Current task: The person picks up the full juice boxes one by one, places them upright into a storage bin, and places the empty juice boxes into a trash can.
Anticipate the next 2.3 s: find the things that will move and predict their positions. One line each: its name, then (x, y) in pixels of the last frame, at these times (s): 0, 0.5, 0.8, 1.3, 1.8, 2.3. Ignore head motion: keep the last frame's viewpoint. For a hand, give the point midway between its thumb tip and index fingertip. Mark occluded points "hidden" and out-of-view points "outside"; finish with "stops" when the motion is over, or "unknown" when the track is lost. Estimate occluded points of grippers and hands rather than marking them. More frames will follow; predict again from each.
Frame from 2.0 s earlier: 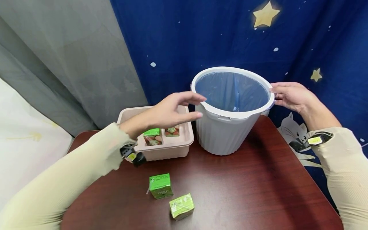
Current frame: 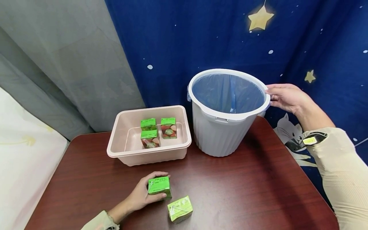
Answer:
bright green juice box: (160, 188) (158, 186) (154, 180) (156, 156) (172, 129) (201, 99)
left hand: (163, 184) (162, 183) (157, 176) (160, 152) (177, 123) (206, 91)

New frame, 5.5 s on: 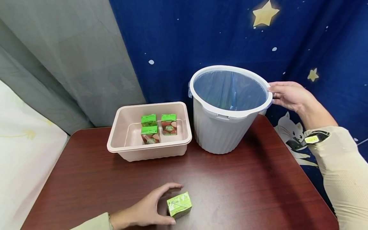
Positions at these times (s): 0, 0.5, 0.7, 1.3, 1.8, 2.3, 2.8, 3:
yellow-green juice box: (179, 205) (180, 205) (181, 204) (183, 196) (180, 175) (178, 147) (183, 108) (187, 97)
left hand: (176, 203) (183, 206) (185, 205) (188, 195) (185, 173) (182, 142) (186, 102) (190, 92)

